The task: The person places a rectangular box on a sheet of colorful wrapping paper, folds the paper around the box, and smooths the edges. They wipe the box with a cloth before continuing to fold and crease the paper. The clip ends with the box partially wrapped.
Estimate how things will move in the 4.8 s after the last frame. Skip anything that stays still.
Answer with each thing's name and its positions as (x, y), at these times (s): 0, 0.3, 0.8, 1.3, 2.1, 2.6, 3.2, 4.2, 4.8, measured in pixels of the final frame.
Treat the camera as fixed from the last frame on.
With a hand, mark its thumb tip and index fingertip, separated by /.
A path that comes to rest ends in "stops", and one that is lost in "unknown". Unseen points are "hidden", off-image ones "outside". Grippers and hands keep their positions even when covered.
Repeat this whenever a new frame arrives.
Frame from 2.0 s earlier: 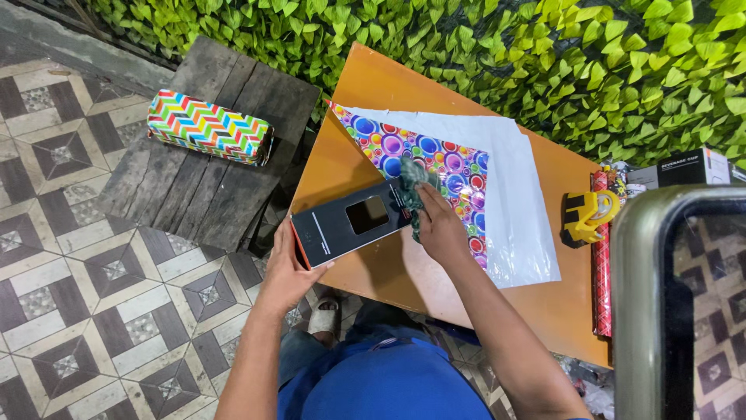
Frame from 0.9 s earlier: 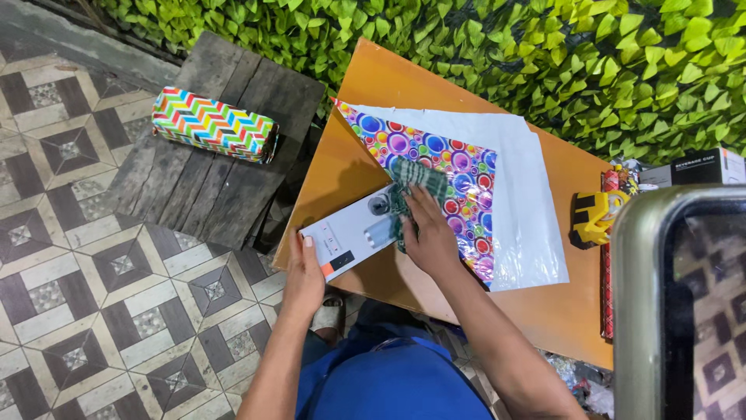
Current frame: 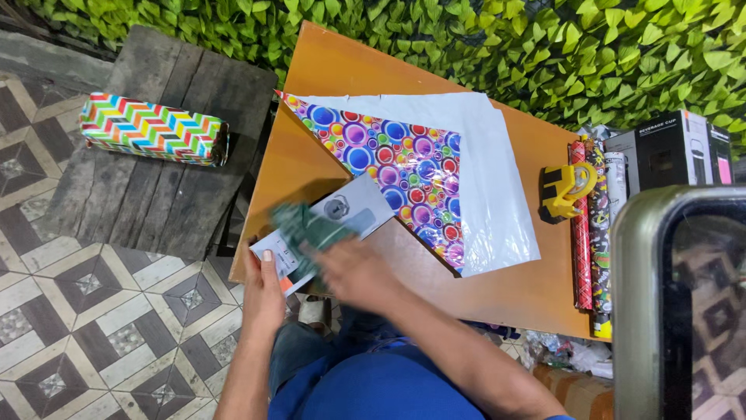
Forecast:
black and white tumbler box: (323, 231) (314, 236) (328, 231) (477, 229) (522, 235) (535, 199) (497, 177) (431, 183) (430, 176)
green checked cloth: (304, 232) (379, 210) (556, 257) (562, 255) (565, 264) stops
colorful circle-pattern wrapping paper sheet: (437, 173) (437, 173) (437, 173) (437, 173) (446, 169) (415, 184) (413, 185) (433, 183) (420, 185)
left hand: (269, 253)/(253, 240) (261, 253)/(253, 241) (273, 264)/(286, 253) (439, 233)/(417, 219) (489, 211)/(462, 191) (439, 256)/(435, 246) (423, 271)/(415, 268) (446, 202)/(405, 186) (456, 185)/(426, 158)
right hand: (328, 274)/(311, 243) (398, 225)/(391, 198) (576, 250)/(581, 247) (565, 252)/(589, 239) (547, 281)/(570, 237) (536, 242)/(575, 221) (500, 222)/(535, 200) (464, 215)/(461, 202) (447, 173)/(439, 180)

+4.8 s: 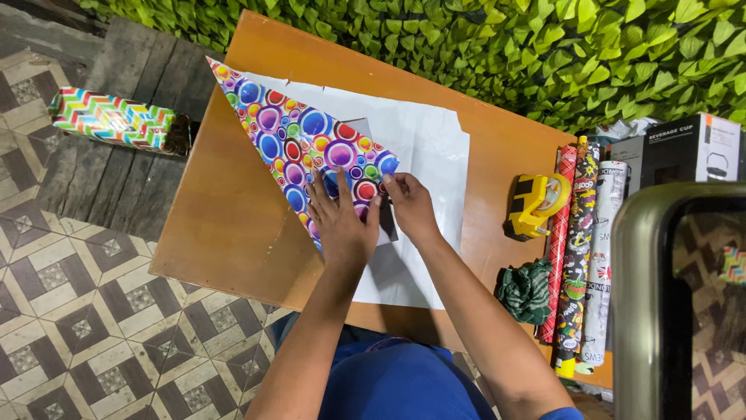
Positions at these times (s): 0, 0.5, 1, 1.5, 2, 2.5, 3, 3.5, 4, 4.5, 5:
black and white tumbler box: (358, 183) (341, 177) (314, 178) (311, 176) (319, 175) stops
left hand: (379, 198)/(336, 167) (339, 254)/(310, 214) (332, 268)/(310, 231) (340, 242)/(321, 222) (331, 224)/(290, 202) (337, 219)/(290, 201) (333, 219)/(286, 200) (316, 218)/(291, 197) (305, 220)/(290, 205) (322, 218)/(292, 203) (329, 216)/(295, 187)
right hand: (387, 178)/(386, 182) (372, 219)/(367, 202) (364, 211)/(351, 200) (397, 182)/(370, 186) (358, 195)/(354, 204) (362, 198)/(359, 201) (356, 196)/(352, 197) (361, 223)/(363, 204) (372, 219)/(361, 215) (359, 218)/(349, 205) (364, 215)/(355, 208)

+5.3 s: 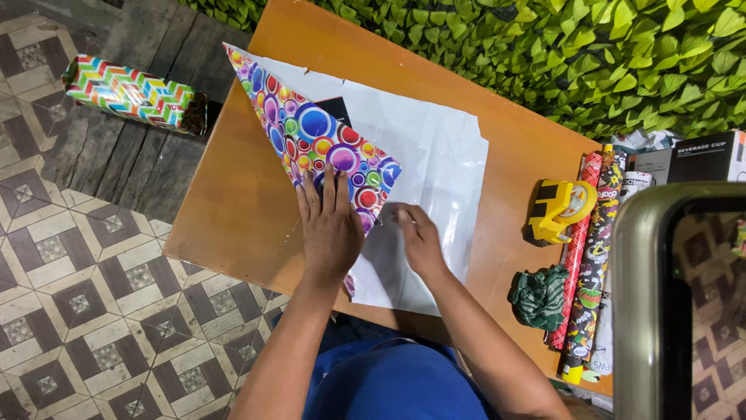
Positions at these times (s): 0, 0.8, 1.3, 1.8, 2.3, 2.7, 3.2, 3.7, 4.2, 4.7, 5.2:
black and white tumbler box: (338, 161) (338, 161) (338, 161) (338, 161) (338, 161) (338, 161) (339, 157) (337, 159) (329, 160) (319, 159) (308, 158)
colorful circle-pattern wrapping paper sheet: (367, 178) (374, 183) (372, 186) (358, 184) (349, 181) (346, 180) (376, 188) (350, 181) (335, 173) (325, 170) (315, 169)
left hand: (350, 206)/(338, 173) (358, 207)/(338, 174) (356, 208)/(336, 175) (355, 209)/(335, 176) (358, 210)/(337, 177) (364, 212)/(366, 183) (385, 205)/(374, 193) (370, 197)/(369, 190) (365, 174)/(362, 158) (341, 178)/(345, 158) (269, 143)/(300, 135)
right hand: (403, 215)/(396, 209) (457, 256)/(461, 256) (463, 257)/(461, 256) (401, 266)/(403, 262) (381, 265)/(383, 257) (394, 266)/(393, 260) (461, 259)/(458, 257) (411, 266)/(410, 266) (384, 271)/(385, 272) (358, 270)/(358, 267) (342, 248)/(331, 240)

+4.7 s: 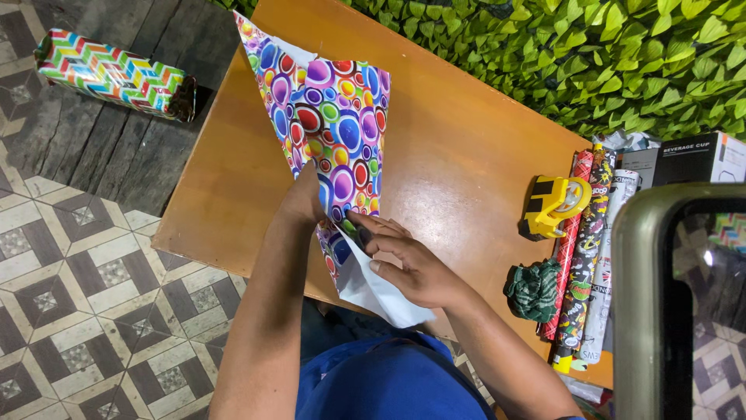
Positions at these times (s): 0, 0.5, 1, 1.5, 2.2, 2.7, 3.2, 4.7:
black and white tumbler box: (333, 152) (325, 150) (342, 161) (342, 161) (342, 161) (342, 161) (370, 168) (330, 197)
colorful circle-pattern wrapping paper sheet: (335, 163) (328, 162) (324, 168) (363, 181) (343, 172) (366, 180) (350, 183) (346, 192)
left hand: (348, 172)/(351, 152) (279, 133)/(310, 126) (279, 138)/(286, 153) (347, 234)/(321, 198) (276, 256)/(258, 245) (267, 254)/(211, 225) (227, 260)/(184, 228) (225, 266)/(195, 228)
right hand: (371, 266)/(371, 264) (352, 243)/(342, 235) (389, 269)/(371, 245) (442, 296)/(441, 292) (419, 266)/(425, 238) (421, 252)/(445, 222) (380, 235)/(425, 200) (374, 249)/(405, 205)

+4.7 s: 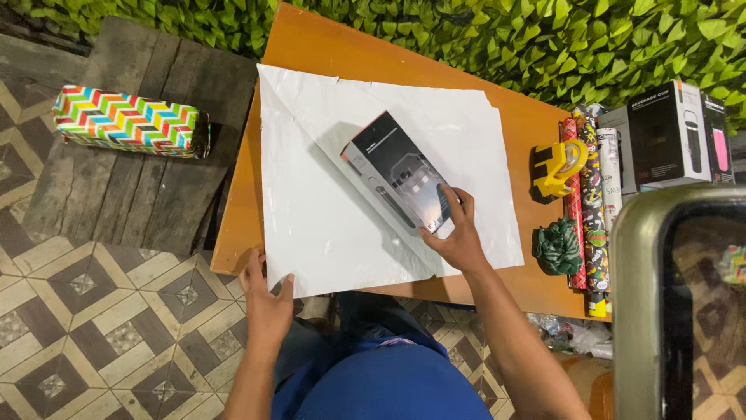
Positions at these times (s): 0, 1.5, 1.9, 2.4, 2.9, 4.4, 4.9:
black and white tumbler box: (399, 176) (384, 173) (384, 174) (385, 176) (386, 174) (412, 151) (406, 151)
colorful circle-pattern wrapping paper sheet: (385, 183) (385, 183) (385, 183) (385, 183) (385, 183) (422, 165) (418, 169)
left hand: (291, 278)/(254, 250) (291, 280)/(256, 249) (291, 280)/(256, 249) (291, 282)/(257, 250) (291, 276)/(258, 240) (413, 180)/(410, 149) (417, 181)/(408, 150)
right hand: (422, 232)/(441, 186) (406, 230)/(425, 181) (405, 230)/(425, 182) (406, 232)/(425, 183) (406, 231)/(425, 182) (424, 198)/(420, 192) (425, 199)/(436, 190)

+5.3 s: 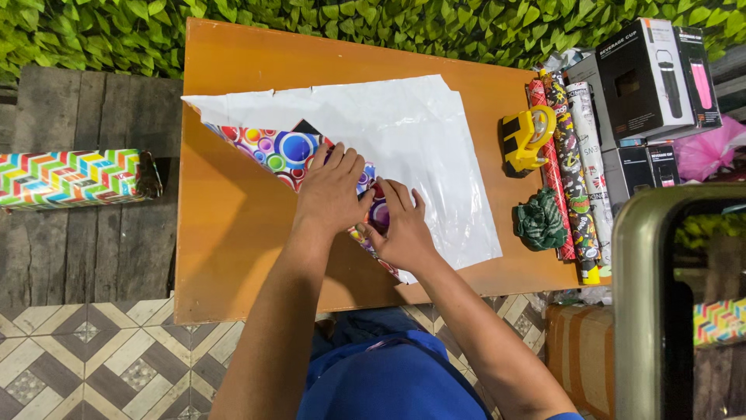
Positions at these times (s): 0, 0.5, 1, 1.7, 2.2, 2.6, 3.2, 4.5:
black and white tumbler box: (332, 177) (313, 206) (326, 228) (361, 211) (360, 208) (364, 211) (368, 206) (368, 202)
colorful circle-pattern wrapping paper sheet: (373, 171) (340, 169) (326, 179) (355, 168) (356, 164) (359, 167) (358, 165) (353, 169)
left hand: (370, 193)/(355, 160) (349, 200)/(325, 182) (341, 201)/(321, 205) (202, 292)/(182, 280) (317, 273)/(294, 246) (403, 229)/(396, 191) (412, 223)/(393, 190) (420, 214)/(399, 185)
right hand: (359, 229)/(378, 181) (351, 256)/(352, 183) (375, 252)/(358, 195) (407, 241)/(394, 180) (408, 238)/(394, 178) (403, 241)/(393, 180) (479, 196)/(484, 196) (455, 206)/(462, 177)

